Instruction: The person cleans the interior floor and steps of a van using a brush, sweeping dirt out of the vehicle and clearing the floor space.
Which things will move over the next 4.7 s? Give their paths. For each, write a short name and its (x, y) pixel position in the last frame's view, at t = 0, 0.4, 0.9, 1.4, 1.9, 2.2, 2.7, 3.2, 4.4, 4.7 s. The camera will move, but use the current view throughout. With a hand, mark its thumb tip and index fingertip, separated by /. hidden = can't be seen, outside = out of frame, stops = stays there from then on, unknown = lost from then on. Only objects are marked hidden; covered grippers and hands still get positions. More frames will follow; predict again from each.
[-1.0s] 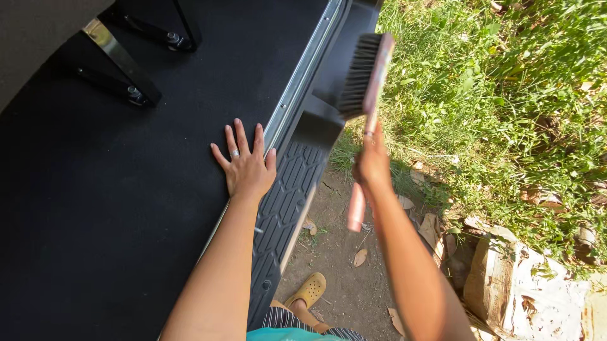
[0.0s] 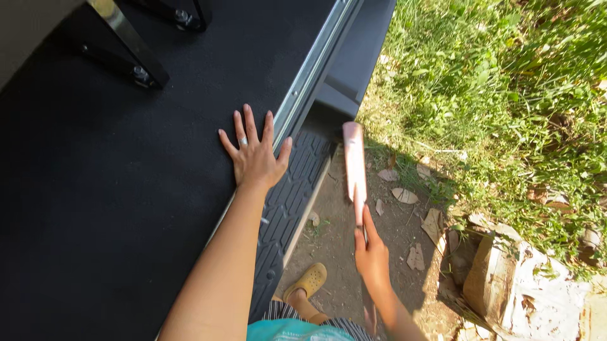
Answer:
pink hand brush: (358, 204) (324, 195) (318, 201) (333, 198) (375, 134) (359, 144) (359, 202) (331, 210) (408, 211) (410, 81)
right hand: (356, 233)/(366, 209) (314, 226)/(330, 202) (306, 232)/(324, 210) (312, 231)/(330, 211) (374, 177)/(379, 171) (371, 170)/(384, 174) (389, 219)/(400, 236) (356, 232)/(363, 243) (404, 232)/(400, 247) (411, 112)/(412, 119)

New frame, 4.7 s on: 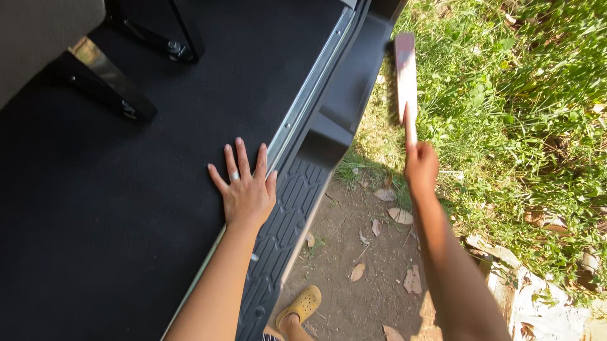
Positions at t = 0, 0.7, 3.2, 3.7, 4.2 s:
pink hand brush: (409, 114) (420, 126) (444, 296) (272, 303) outside
left hand: (273, 173)/(262, 145) (275, 167)/(263, 138) (306, 292)/(312, 266) (259, 339)/(261, 319) outside
right hand: (410, 145)/(411, 152) (430, 159)/(425, 164) outside/(425, 331) outside unknown

